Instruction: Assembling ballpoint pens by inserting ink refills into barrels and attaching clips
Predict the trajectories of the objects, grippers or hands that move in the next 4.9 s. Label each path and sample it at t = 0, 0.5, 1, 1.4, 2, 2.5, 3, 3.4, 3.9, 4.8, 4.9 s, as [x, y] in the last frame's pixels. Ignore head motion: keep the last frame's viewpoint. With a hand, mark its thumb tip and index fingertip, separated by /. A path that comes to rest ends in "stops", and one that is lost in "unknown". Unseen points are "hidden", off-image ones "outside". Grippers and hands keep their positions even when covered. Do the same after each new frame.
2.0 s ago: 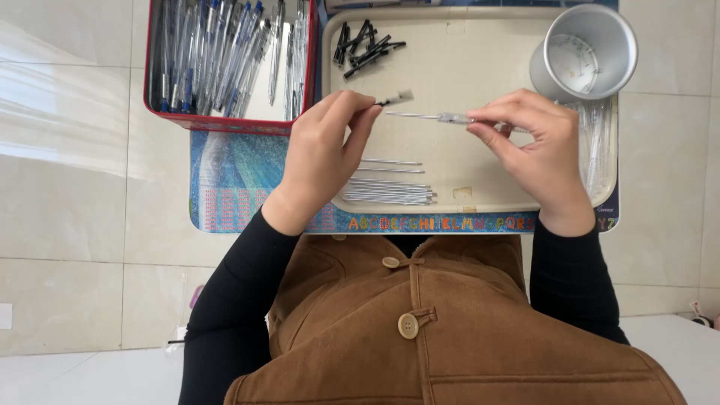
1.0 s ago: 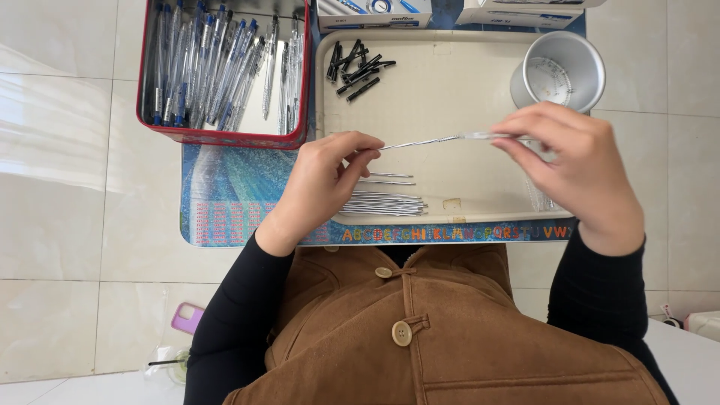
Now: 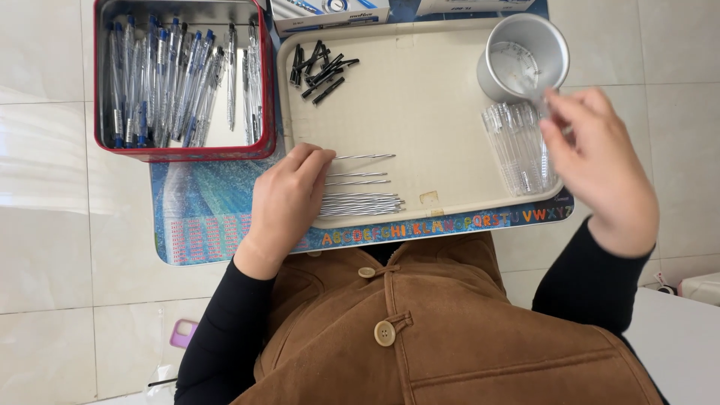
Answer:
thin ink refill: [354, 156] [350, 182] [347, 182] [347, 182] hidden hidden hidden hidden hidden hidden hidden
clear pen barrel: [549, 116] [526, 139] hidden hidden hidden hidden hidden hidden hidden hidden hidden
black pen clip: hidden hidden hidden hidden [348, 142] [369, 135] [371, 137] [370, 137] [370, 137] [357, 138] [355, 139]
clear pen barrel: hidden hidden hidden [201, 46] [382, 152] [399, 135] stops
left hand: [324, 161]/[328, 156] [304, 193]/[327, 181] [210, 101]/[206, 102] [209, 94]/[197, 96] [387, 155]/[378, 154] [351, 143]/[348, 129] [352, 143]/[351, 131] [352, 144]/[352, 132] [353, 143]/[352, 132] [335, 133]/[341, 137] [334, 133]/[340, 137]
right hand: [545, 124]/[544, 88] [524, 148]/[526, 139] [472, 124]/[477, 110] [410, 113]/[410, 108] [376, 162]/[368, 147] [393, 134]/[380, 128] [390, 135]/[377, 133] stops

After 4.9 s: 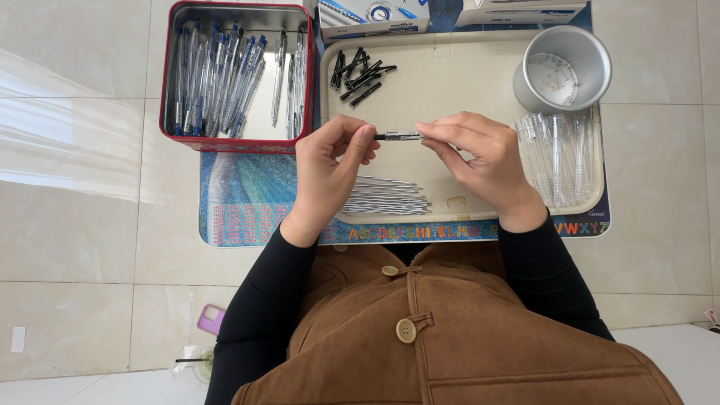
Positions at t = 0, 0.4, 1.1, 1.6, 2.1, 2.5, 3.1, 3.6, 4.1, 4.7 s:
black pen clip: [389, 137] [354, 109] [342, 99] stops
thin ink refill: hidden hidden [424, 142] [402, 149] [405, 165] [393, 152] [384, 157] stops
clear pen barrel: [430, 136] [436, 128] [441, 134] [492, 130] [477, 182] [529, 143] [558, 159] [547, 136] hidden hidden
black pen clip: [282, 44] [282, 44] [282, 44] [282, 44] [282, 44] [282, 44] [282, 44] [282, 44] [283, 44] outside
clear pen barrel: [278, 83] [278, 83] [278, 83] [278, 83] [278, 83] [278, 83] [278, 83] [278, 83] [282, 77] [288, 48]
left hand: [370, 128]/[376, 134] [325, 105]/[334, 111] [397, 165]/[405, 146] [365, 167]/[377, 157] [364, 171]/[383, 168] [350, 163]/[373, 160] [347, 161]/[369, 154] [347, 154]/[353, 142] [280, 97]/[263, 103] [271, 85]/[267, 90]
right hand: [421, 134]/[413, 132] [430, 129]/[422, 124] [436, 126]/[421, 141] [506, 115]/[490, 126] [446, 164]/[439, 162] [505, 129]/[516, 147] [569, 147]/[573, 116] [547, 142]/[550, 151] [538, 135]/[556, 146] [516, 136]/[522, 137]

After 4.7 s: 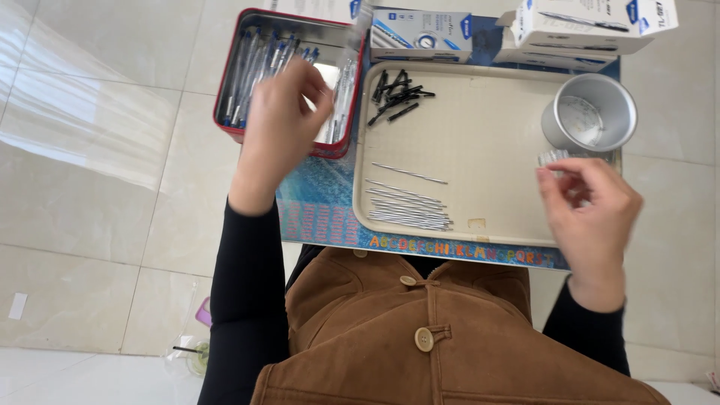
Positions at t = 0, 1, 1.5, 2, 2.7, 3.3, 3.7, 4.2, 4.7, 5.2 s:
black pen clip: [362, 17] [449, 106] [458, 109] [459, 110] [460, 108] [461, 110] [458, 108] [437, 76] [419, 104] hidden
thin ink refill: hidden hidden hidden hidden hidden hidden hidden [482, 90] [462, 108] [464, 106]
clear pen barrel: [347, 62] [473, 115] [487, 115] [487, 116] [490, 114] [490, 116] [488, 115] [507, 99] [488, 115] [489, 111]
left hand: [326, 93]/[322, 96] [439, 100]/[424, 107] [442, 111]/[450, 102] [443, 109]/[448, 104] [440, 106]/[447, 101] [442, 109]/[448, 103] [441, 107]/[440, 106] [411, 75]/[405, 86] [406, 113]/[422, 88] [423, 100]/[427, 87]
right hand: [542, 168]/[548, 169] [456, 116]/[456, 102] [474, 110]/[474, 103] [472, 114]/[472, 105] [474, 114]/[476, 103] [471, 116]/[474, 105] [471, 115]/[474, 103] [491, 100]/[497, 91] [469, 118]/[470, 108] [472, 114]/[473, 104]

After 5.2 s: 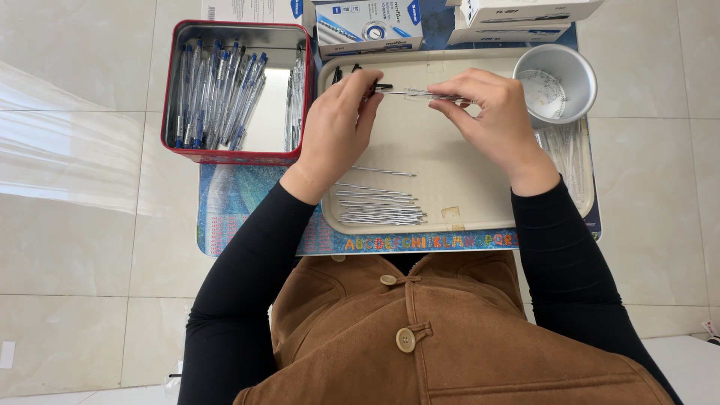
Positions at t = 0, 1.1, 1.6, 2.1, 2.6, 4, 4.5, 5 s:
thin ink refill: [419, 94] [426, 104] [423, 109] [407, 111] [390, 149] [371, 183] stops
clear pen barrel: [446, 97] [446, 100] [498, 114] [552, 82] [589, 158] [566, 160] hidden hidden
clear pen barrel: hidden hidden hidden hidden hidden hidden [291, 90] [273, 100]
left hand: [376, 94]/[378, 80] [394, 116]/[399, 111] [390, 113]/[390, 116] [376, 112]/[375, 120] [348, 149]/[350, 162] [287, 95]/[276, 103] [297, 102]/[269, 106] [271, 72]/[282, 78]
right hand: [429, 102]/[428, 92] [442, 88]/[434, 98] [467, 126]/[469, 88] [530, 86]/[538, 89] [597, 169]/[578, 163] unknown

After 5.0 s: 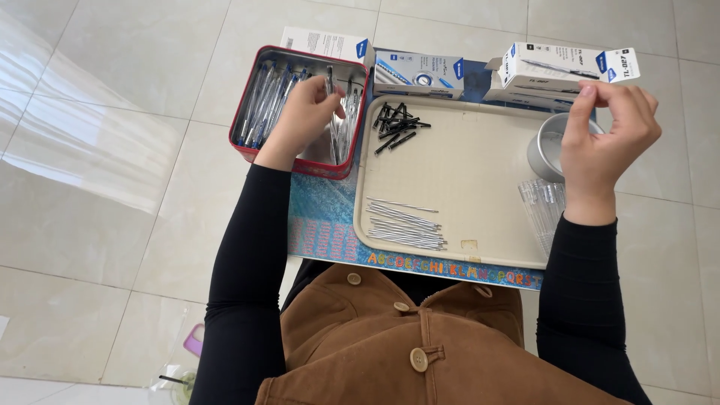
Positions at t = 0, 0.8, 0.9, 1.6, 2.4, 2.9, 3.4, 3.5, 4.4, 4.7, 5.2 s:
black pen clip: [330, 80] [434, 119] [436, 121] [456, 120] [454, 122] [427, 108] [408, 108] [407, 110] hidden hidden hidden
thin ink refill: hidden hidden hidden hidden hidden [462, 116] [453, 114] [455, 119] [451, 117] [439, 115] [451, 124]
clear pen barrel: [333, 118] [470, 136] [470, 133] [486, 129] [481, 129] [484, 121] [489, 119] [487, 122] [501, 118] [510, 116] [511, 130]
left hand: [337, 95]/[345, 101] [454, 125]/[448, 115] [459, 127]/[455, 119] [439, 119]/[445, 112] [437, 120]/[441, 121] [407, 95]/[398, 118] [395, 113]/[399, 107] [394, 125]/[400, 116] [395, 124]/[401, 124] [386, 124]/[398, 126] [398, 123]/[411, 128]
right hand: [592, 88]/[578, 90] [455, 131]/[456, 119] [459, 128]/[456, 123] [470, 128]/[470, 117] [466, 131]/[464, 119] [477, 123]/[474, 116] [481, 121]/[475, 113] [479, 124]/[472, 116] [496, 117]/[492, 114] [505, 116]/[497, 111] [475, 134]/[484, 109]

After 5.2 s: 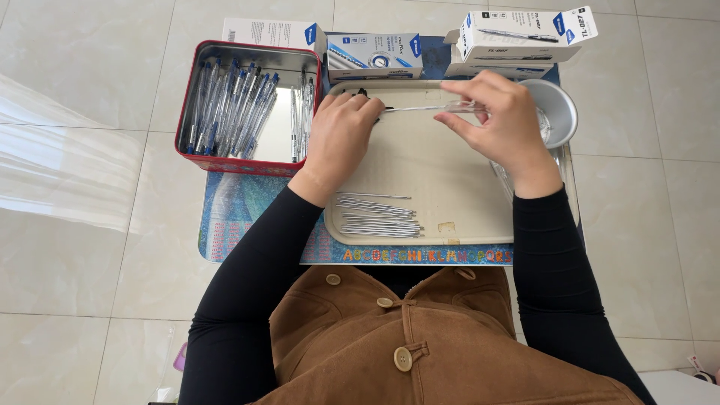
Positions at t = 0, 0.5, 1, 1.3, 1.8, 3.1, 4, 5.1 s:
thin ink refill: [412, 108] [414, 108] [389, 177] [378, 187] [378, 187] hidden hidden hidden
clear pen barrel: [470, 108] [548, 101] [574, 171] [561, 180] [555, 178] hidden hidden hidden
left hand: [357, 113]/[370, 117] [374, 108]/[376, 116] [342, 175]/[358, 173] [341, 196]/[357, 191] [295, 126]/[294, 131] [414, 185]/[416, 165] [393, 179]/[401, 176] [393, 180]/[397, 179]
right hand: [435, 116]/[441, 90] [531, 115]/[550, 132] [579, 184]/[587, 202] [561, 178]/[576, 204] [549, 166]/[562, 160] [436, 175]/[431, 169] [441, 177]/[436, 172] [440, 177]/[434, 176]

